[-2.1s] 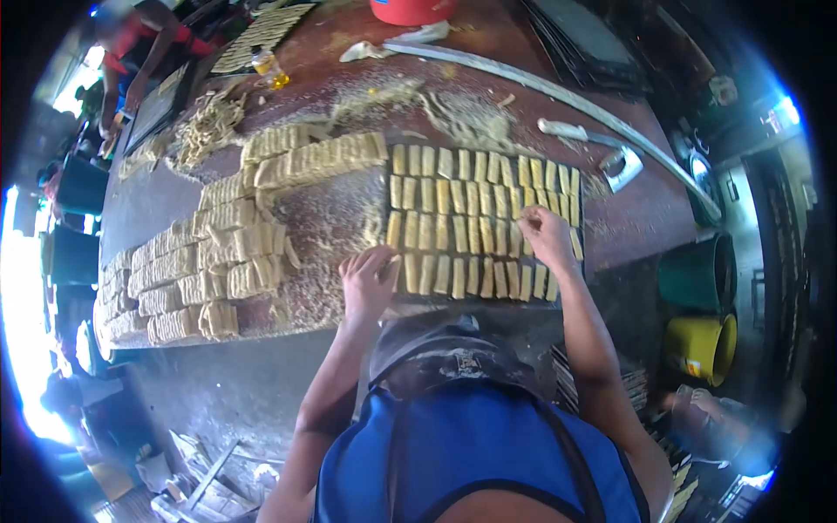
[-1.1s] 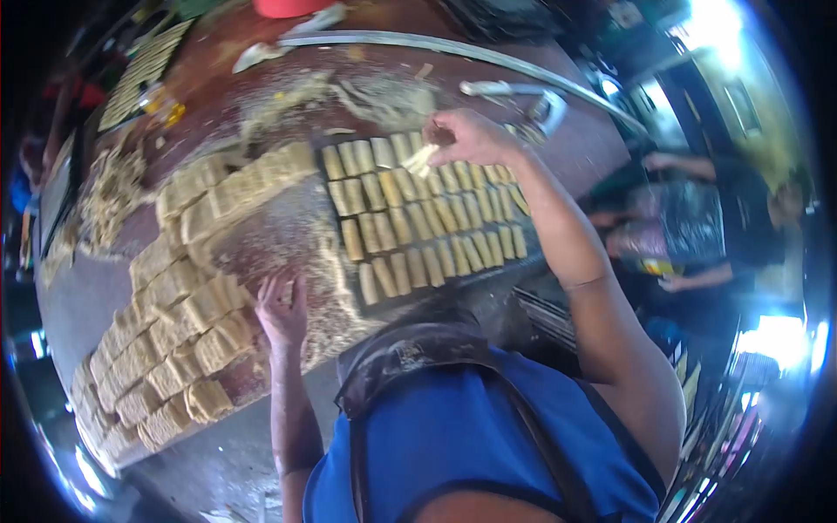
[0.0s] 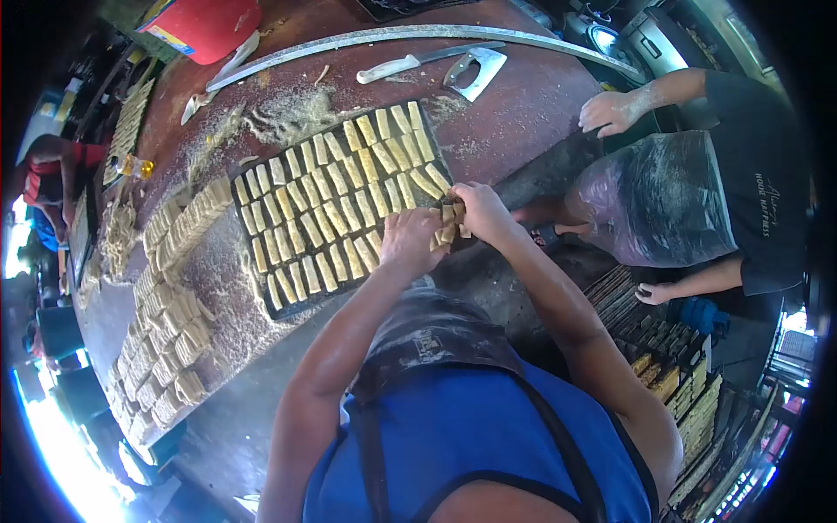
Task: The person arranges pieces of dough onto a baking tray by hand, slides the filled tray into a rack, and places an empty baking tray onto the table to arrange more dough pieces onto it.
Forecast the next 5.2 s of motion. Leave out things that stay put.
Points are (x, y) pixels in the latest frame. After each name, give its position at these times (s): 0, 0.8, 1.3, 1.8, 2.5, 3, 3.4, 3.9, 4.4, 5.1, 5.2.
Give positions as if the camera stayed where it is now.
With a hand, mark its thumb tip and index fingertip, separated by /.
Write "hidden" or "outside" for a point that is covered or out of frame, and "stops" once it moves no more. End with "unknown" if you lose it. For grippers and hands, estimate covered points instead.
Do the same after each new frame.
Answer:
black baking tray filled with dough strips: (347, 207) (347, 207) (347, 207) (347, 207) (347, 207) (347, 207) (344, 210) (343, 210) (355, 290) (473, 439) (489, 440)
left hand: (444, 251)/(440, 223) (231, 299)/(227, 292) (189, 318)/(186, 313) (200, 311)/(200, 308) (226, 280)/(220, 268) (227, 268)/(223, 262) (244, 253)/(242, 251) (235, 237)/(243, 247) (251, 202)/(261, 194) (434, 285)/(438, 294) (457, 287)/(458, 294)
right hand: (457, 213)/(451, 195) (467, 204)/(469, 198) (444, 196)/(449, 189) (405, 127)/(413, 122) (414, 120)/(418, 109) (454, 141)/(462, 141) (464, 185)/(481, 195) (469, 203)/(470, 220) (465, 397)/(455, 390) outside/(495, 510) outside/(501, 509)

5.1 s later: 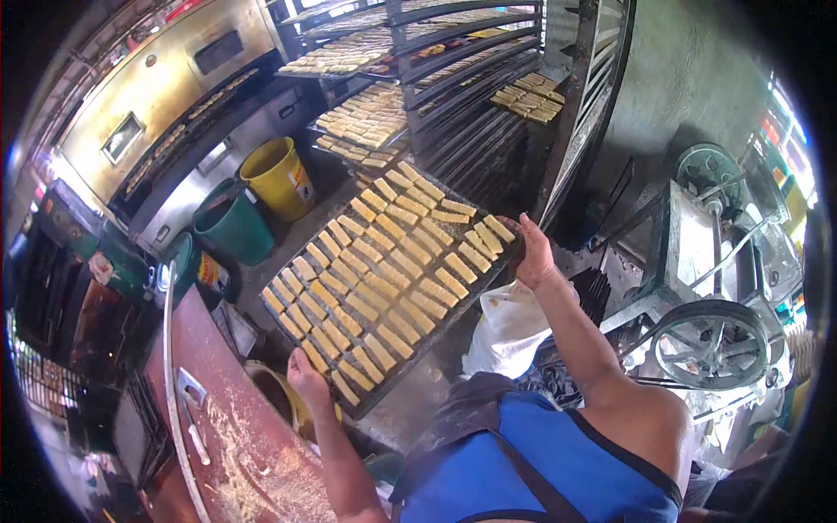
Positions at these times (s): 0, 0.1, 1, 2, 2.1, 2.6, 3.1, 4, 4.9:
black baking tray filled with dough strips: (386, 281) (396, 268) (458, 180) (476, 142) (476, 142) hidden hidden hidden hidden
stack of empty metal baking trays: (137, 438) (137, 438) (137, 438) (137, 438) (137, 438) (137, 438) (119, 400) (118, 389) (142, 349)
left hand: (296, 349)/(309, 347) (304, 335)/(316, 335) (414, 241)/(413, 242) (323, 402)/(314, 399) (313, 423)/(304, 421) (286, 463)/(282, 465) (312, 445)/(311, 451) (300, 446)/(301, 452) (117, 375)/(112, 393)
right hand: (525, 213)/(494, 220) (519, 212)/(496, 216) (477, 279)/(461, 274) (367, 223)/(355, 226) (316, 259)/(307, 267) (150, 367)/(157, 372) (141, 397)/(145, 398) (145, 382)/(149, 380) (188, 301)/(190, 304)

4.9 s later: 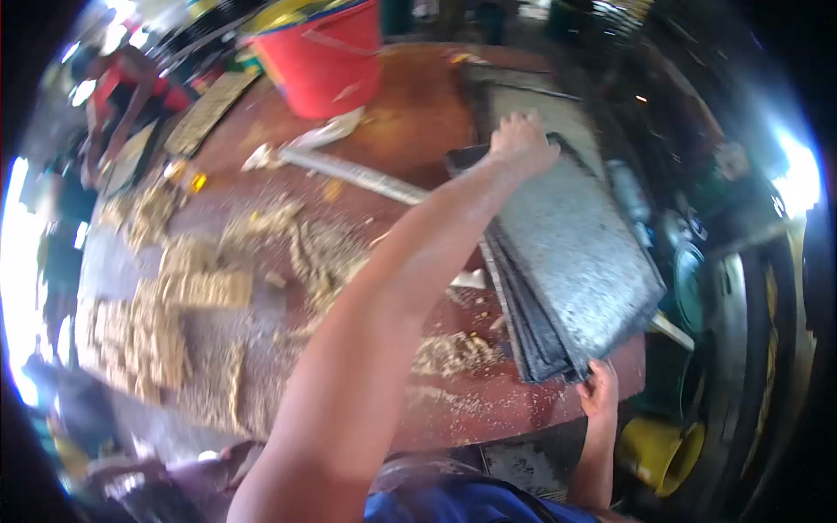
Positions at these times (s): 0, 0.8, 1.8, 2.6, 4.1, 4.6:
stack of empty metal baking trays: (569, 259) (543, 291) (339, 359) (363, 362) (374, 361) (374, 361)
left hand: (559, 149)/(535, 114) (463, 248)/(436, 244) (260, 361)/(254, 350) (279, 375)/(268, 350) (206, 322)/(202, 301) (220, 320)/(215, 290)
right hand: (595, 362)/(594, 351) (625, 379)/(615, 370) (462, 414)/(474, 409) (492, 381)/(519, 399) (238, 283)/(248, 281) (225, 286)/(247, 275)

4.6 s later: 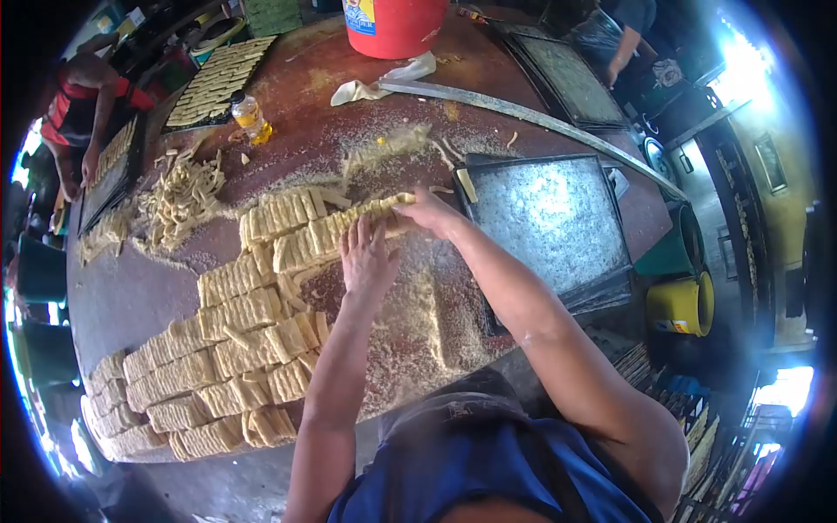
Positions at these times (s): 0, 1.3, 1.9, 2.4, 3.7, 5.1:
bunch of cut dough strips: (396, 212) (496, 179) stops
bunch of cut dough strips: (364, 222) (364, 222) (364, 222) (382, 219) (522, 175) (541, 172)
left hand: (396, 250)/(380, 217) (504, 202)/(497, 175) (490, 216)/(484, 192) (382, 245)/(373, 225) (535, 193)/(532, 169) (507, 186)/(497, 162)
right hand: (392, 208)/(404, 195) (507, 175)/(502, 160) (521, 159)/(518, 153) (383, 199)/(387, 218) (540, 166)/(540, 156) (529, 156)/(526, 150)

